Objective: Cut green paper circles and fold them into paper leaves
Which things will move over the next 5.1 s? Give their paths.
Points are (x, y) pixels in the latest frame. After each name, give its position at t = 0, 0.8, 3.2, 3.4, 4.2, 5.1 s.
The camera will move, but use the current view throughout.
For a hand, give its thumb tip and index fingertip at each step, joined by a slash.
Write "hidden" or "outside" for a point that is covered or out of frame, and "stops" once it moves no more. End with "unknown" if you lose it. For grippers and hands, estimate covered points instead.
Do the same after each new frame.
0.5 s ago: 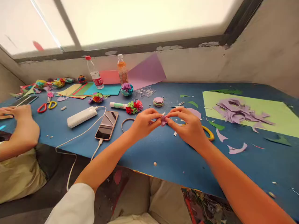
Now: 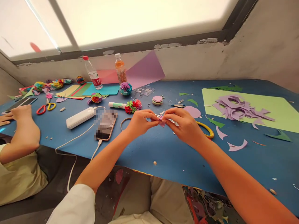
folded purple paper flower: (162, 121) (164, 116) (159, 110) stops
left hand: (161, 121)/(161, 121) (166, 124)/(161, 116) (164, 126)/(160, 113) (164, 125)/(161, 114) (162, 124)/(156, 109) (167, 157)/(161, 161)
right hand: (165, 119)/(161, 120) (167, 115)/(162, 108) unknown

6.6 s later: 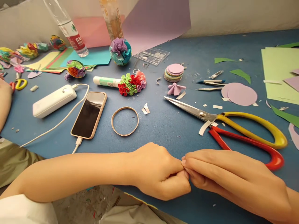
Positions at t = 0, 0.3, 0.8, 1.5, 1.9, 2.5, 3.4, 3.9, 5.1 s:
smartphone: (89, 114) (89, 114) (89, 114) (89, 114) (89, 114) (89, 114) (93, 106) (94, 109) (98, 170)
white charging cable: (51, 129) (51, 129) (51, 129) (51, 129) (51, 129) (51, 129) (51, 129) (51, 129) (30, 181)
right hand: (191, 169)/(181, 172) (187, 167)/(184, 171) (185, 158)/(186, 168) (177, 134)/(178, 143) (166, 143)/(172, 145) (165, 122)/(169, 137) (154, 129)/(164, 135) (153, 132)/(166, 137) (116, 161)/(81, 172)

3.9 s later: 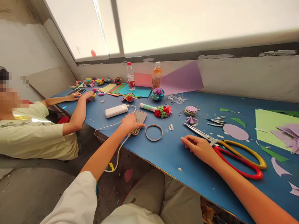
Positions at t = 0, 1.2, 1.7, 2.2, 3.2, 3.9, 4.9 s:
smartphone: (139, 121) (161, 139) (163, 143) (166, 141) (161, 134) (160, 134) (138, 120)
white charging cable: (100, 138) (112, 146) (112, 146) (113, 146) (112, 147) (112, 147) (100, 139)
left hand: (145, 124)/(135, 116) (153, 136)/(154, 125) unknown
right hand: (179, 138)/(185, 145) (170, 136)/(155, 138) (172, 141)/(155, 143) (174, 141)/(154, 143) (180, 135)/(155, 131) (176, 135)/(153, 132) (160, 143)/(157, 139)

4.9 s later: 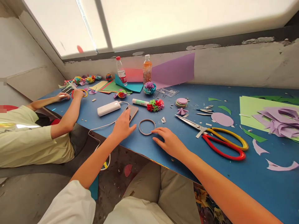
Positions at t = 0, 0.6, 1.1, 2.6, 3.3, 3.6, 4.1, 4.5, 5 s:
thin tape ring: (147, 127) (148, 132) (150, 128) hidden (182, 132) (202, 103) (198, 110) (206, 106) (220, 100)
left hand: (135, 124)/(131, 109) (159, 154)/(152, 134) (154, 141)/(151, 131) unknown
right hand: (153, 136)/(150, 133) (154, 141)/(149, 138) (161, 136)/(154, 128) unknown

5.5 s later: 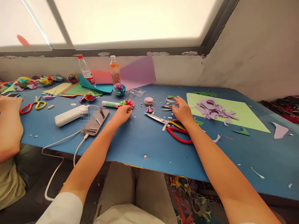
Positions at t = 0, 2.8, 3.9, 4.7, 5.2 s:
light green paper sheet: (225, 111) (148, 117) (153, 110) stops
left hand: (131, 112)/(133, 108) (129, 98)/(130, 99) (136, 106)/(135, 101) (133, 102)/(133, 101) (133, 101)/(133, 100)
right hand: (175, 105)/(174, 98) (160, 105)/(163, 107) (165, 100)/(168, 100) (166, 99)/(169, 99) (166, 97)/(171, 100)

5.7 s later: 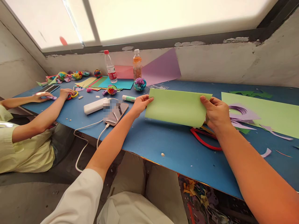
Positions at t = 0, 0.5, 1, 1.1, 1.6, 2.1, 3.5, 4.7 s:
light green paper sheet: (177, 108) (176, 107) (176, 107) (176, 108) (176, 107) (176, 108) (157, 128) (157, 126)
left hand: (155, 97)/(156, 97) (155, 97)/(155, 97) (156, 97)/(154, 97) (156, 97)/(154, 97) (156, 97)/(154, 97) (156, 97)/(154, 97) (135, 121)/(138, 117) (143, 144)/(147, 122)
right hand: (198, 95)/(203, 100) (199, 95)/(205, 100) (198, 96)/(203, 99) (199, 96)/(203, 99) (198, 96)/(204, 100) (199, 97)/(204, 100) (171, 118)/(175, 119) (152, 146)/(150, 143)

